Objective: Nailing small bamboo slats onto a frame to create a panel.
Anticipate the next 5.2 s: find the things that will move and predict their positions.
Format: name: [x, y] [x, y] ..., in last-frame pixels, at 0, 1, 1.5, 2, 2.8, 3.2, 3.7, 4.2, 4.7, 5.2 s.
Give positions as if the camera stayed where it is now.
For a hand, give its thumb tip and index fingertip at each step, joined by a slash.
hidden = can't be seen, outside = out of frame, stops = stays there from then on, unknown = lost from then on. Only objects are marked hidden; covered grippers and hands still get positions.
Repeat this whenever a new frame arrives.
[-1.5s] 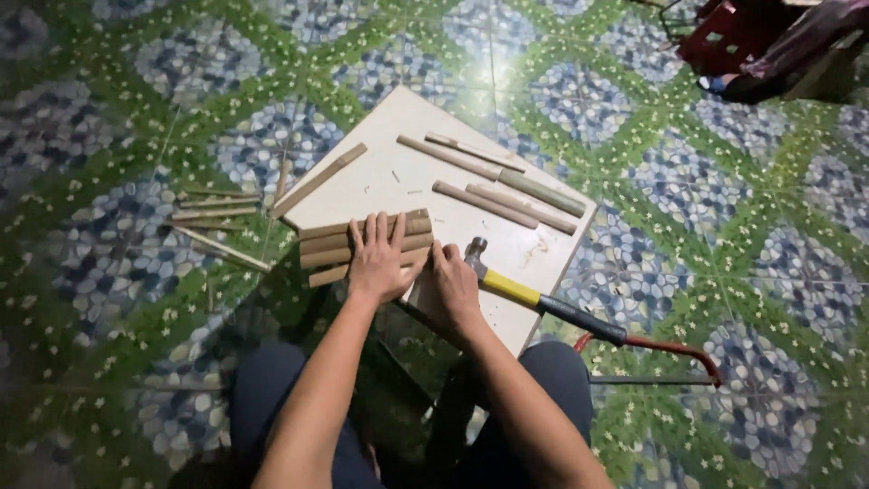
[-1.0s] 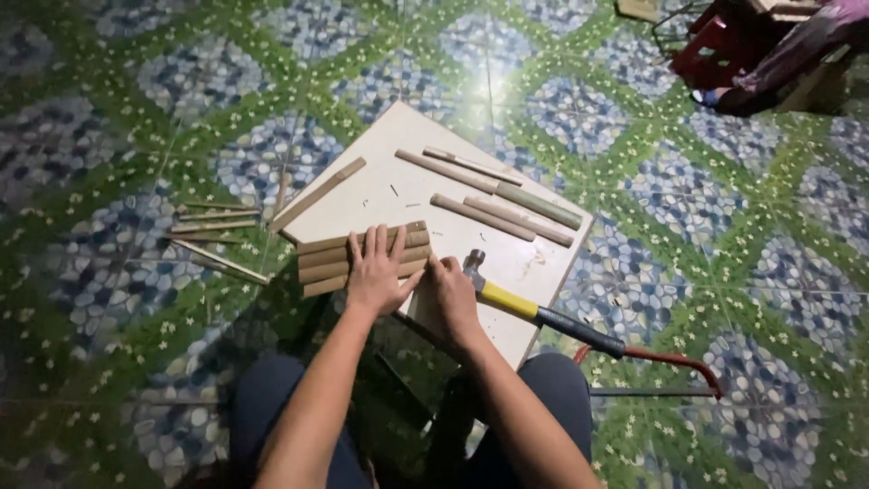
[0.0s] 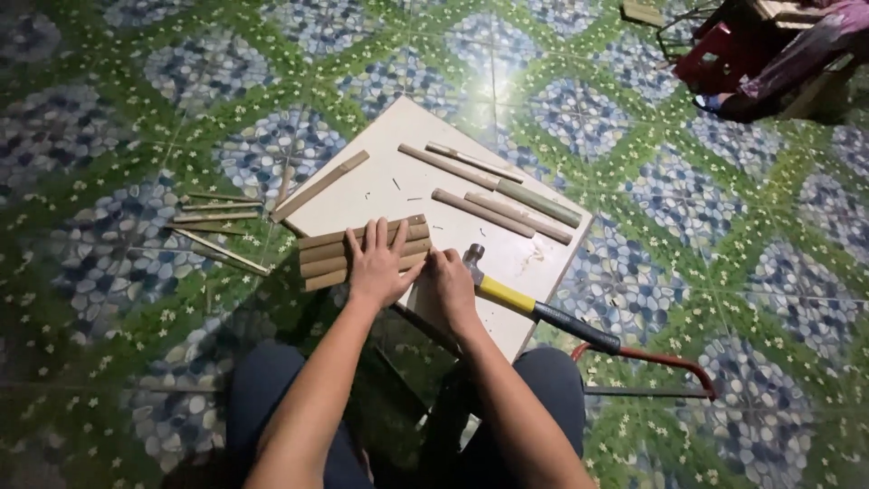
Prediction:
bamboo slat panel on frame: [364, 251] [361, 251] [360, 251] [363, 250] [361, 250] [362, 250] [364, 258] [360, 270] [366, 275] [372, 287]
claw hammer with yellow and black handle: [521, 303] [521, 303] [521, 303] [521, 303] [521, 303] [521, 303] [521, 303] [518, 301] [519, 300] [518, 285]
left hand: [425, 266]/[406, 222] [417, 265]/[413, 224] [416, 267]/[412, 225] [419, 262]/[412, 225] [415, 268]/[410, 224] [415, 280]/[403, 218] [413, 275]/[411, 225] [424, 283]/[414, 238] [428, 288]/[421, 246] [435, 294]/[426, 251]
right hand: [436, 262]/[431, 259] [433, 262]/[429, 255] [428, 251]/[424, 248] [432, 255]/[426, 249] [432, 253]/[424, 251] [428, 252]/[429, 254] [425, 269]/[426, 268] [497, 312]/[500, 304] [506, 306]/[507, 302] [490, 296]/[490, 286]

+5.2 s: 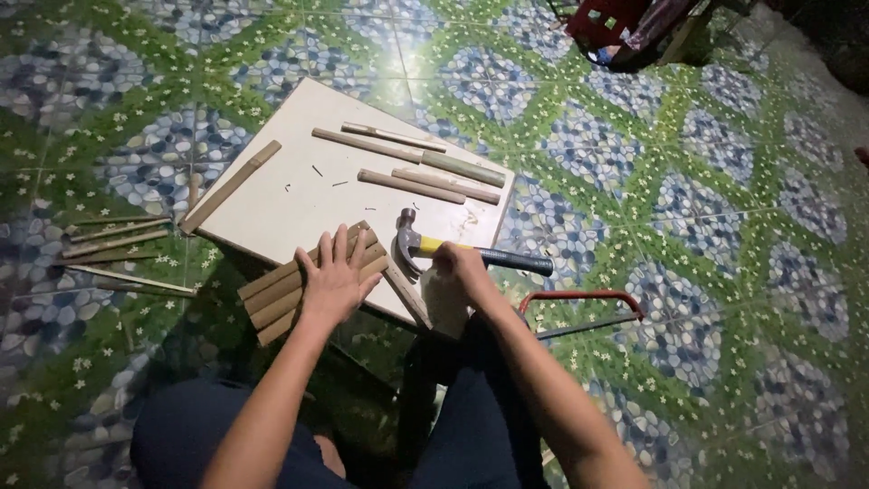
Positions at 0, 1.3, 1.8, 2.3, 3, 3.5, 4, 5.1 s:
bamboo slat panel on frame: [314, 281] [362, 319] [390, 317] [401, 301] [404, 290] stops
left hand: [381, 276]/[363, 234] [432, 325]/[437, 287] [458, 340]/[472, 309] [461, 338]/[482, 315] [459, 329]/[480, 308] [461, 328]/[473, 291] [460, 325]/[473, 288] [467, 323]/[469, 316]
right hand: [436, 267]/[434, 257] [449, 347]/[452, 346] [474, 366]/[472, 367] [466, 338]/[470, 336] [469, 321]/[467, 321] [472, 318]/[471, 313] [469, 319]/[468, 312] [468, 319]/[470, 319]

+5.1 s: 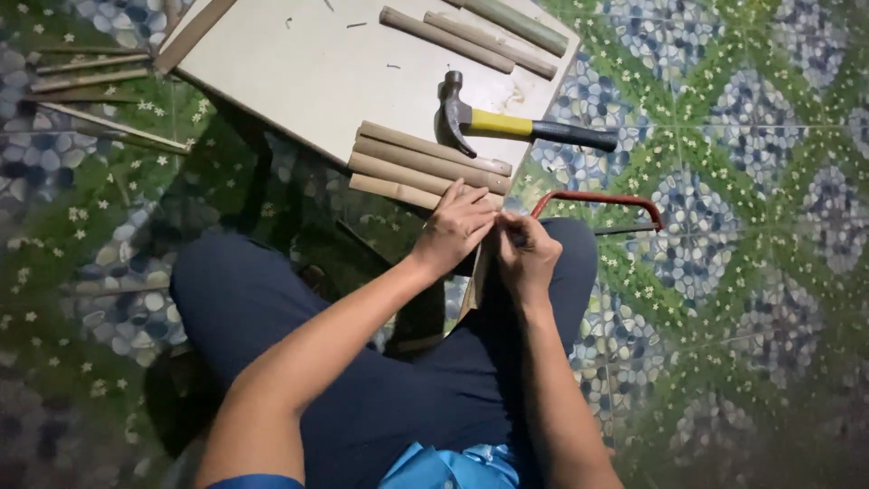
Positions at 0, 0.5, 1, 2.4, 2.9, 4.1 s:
claw hammer with yellow and black handle: [516, 126] [516, 126] [516, 126] [516, 126] [514, 127] [588, 263]
left hand: [496, 225]/[499, 218] [495, 222]/[502, 216] [494, 220]/[499, 215] [495, 223]/[499, 221] [467, 231]/[466, 243] [493, 217]/[496, 216]
right hand: [500, 222]/[503, 222] [498, 223]/[500, 218] [497, 225]/[500, 221] [502, 205]/[504, 206] [447, 144]/[453, 103] [584, 257]/[580, 250]

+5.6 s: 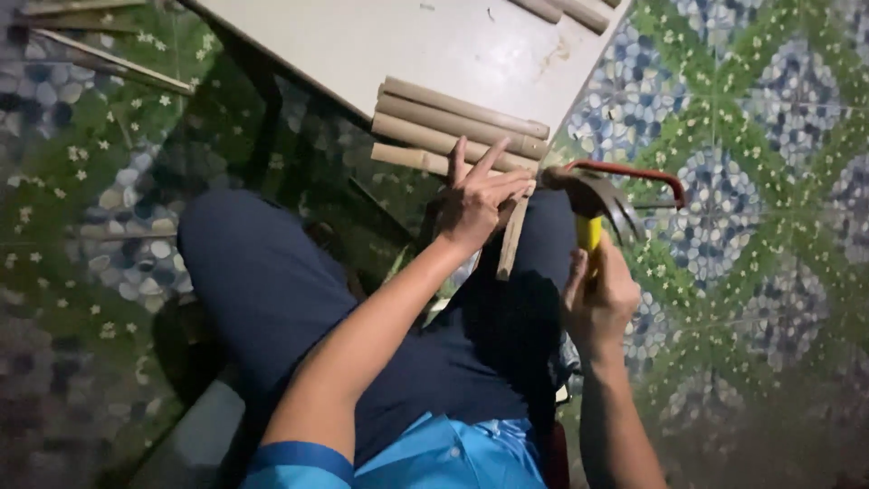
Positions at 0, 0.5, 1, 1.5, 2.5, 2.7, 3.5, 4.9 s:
claw hammer with yellow and black handle: [592, 258] [580, 260] [586, 261] [596, 253] [587, 250] [571, 245] [592, 238] [595, 237]
right hand: [576, 253]/[587, 232] [568, 253]/[575, 240] [574, 254]/[580, 237] [582, 251]/[589, 231] [577, 250]/[587, 225] [563, 241]/[566, 221] [582, 233]/[582, 210] [581, 233]/[582, 221]

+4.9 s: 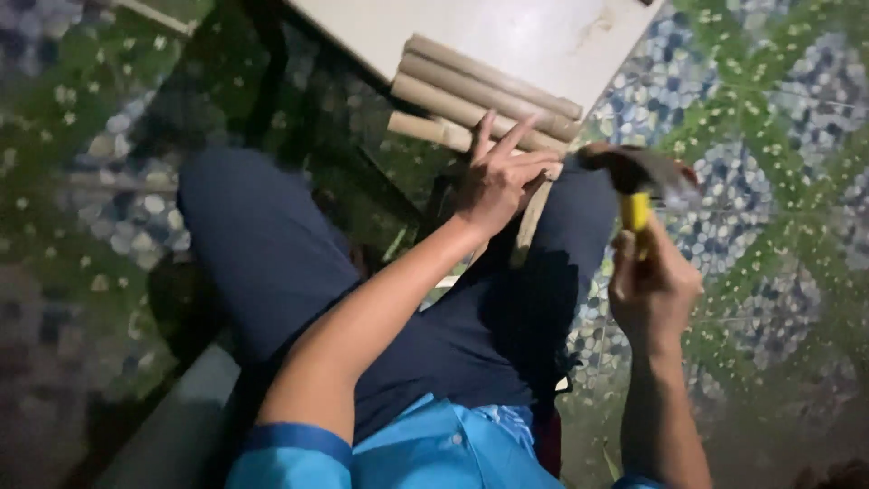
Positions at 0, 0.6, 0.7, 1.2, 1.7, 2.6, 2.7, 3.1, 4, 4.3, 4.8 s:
claw hammer with yellow and black handle: [635, 238] [636, 234] [618, 239] [632, 237] [619, 240] [616, 249] [618, 251] [623, 253] [624, 275] [616, 276] [603, 256]
left hand: [552, 169]/[550, 171] [552, 167]/[550, 173] [551, 169]/[550, 173] [553, 179]/[546, 173] [535, 187]/[540, 127] [502, 126]/[574, 114] [504, 124]/[577, 117] [516, 135]/[587, 122] [521, 145]/[587, 126] [522, 139]/[579, 118] [527, 137]/[579, 114]
right hand: [620, 232]/[623, 218] [621, 232]/[620, 225] [616, 233]/[614, 220] [624, 232]/[623, 218] [615, 234]/[609, 223] [612, 244]/[609, 225] [615, 246]/[612, 226] [618, 247]/[606, 250] [616, 271]/[619, 248] [613, 270]/[615, 246] [599, 253]/[604, 228]

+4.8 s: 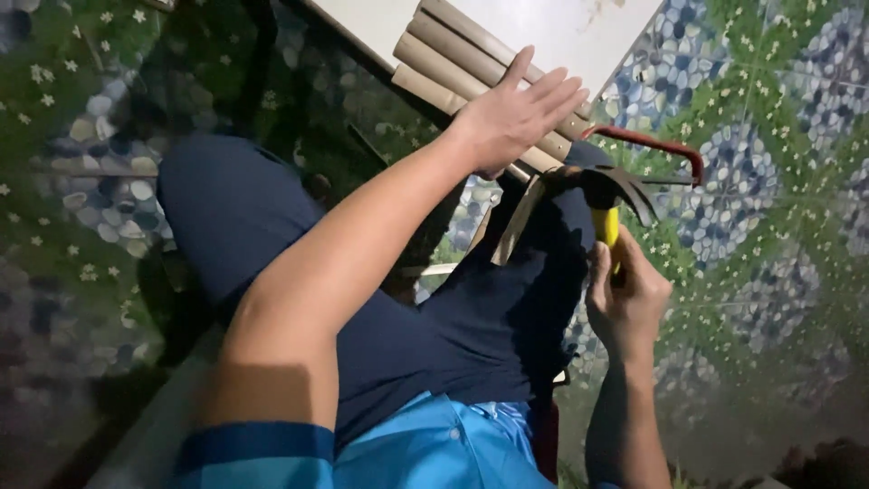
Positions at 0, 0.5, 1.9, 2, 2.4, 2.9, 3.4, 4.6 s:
claw hammer with yellow and black handle: [607, 250] [623, 239] [622, 241] [645, 244] [604, 255] [589, 250] [586, 244] [581, 258]
left hand: [530, 120]/[586, 95] [534, 119]/[584, 95] [534, 127]/[586, 103] [535, 124]/[586, 101] [534, 126]/[586, 100] [531, 125]/[584, 98] [533, 125]/[585, 99] [521, 191]/[590, 91]
right hand: [603, 246]/[609, 220] [612, 238]/[622, 207] [611, 240]/[618, 213] [638, 235]/[633, 215] [603, 245]/[591, 255] [588, 245]/[578, 247] [589, 240]/[580, 239] [583, 247]/[571, 235]

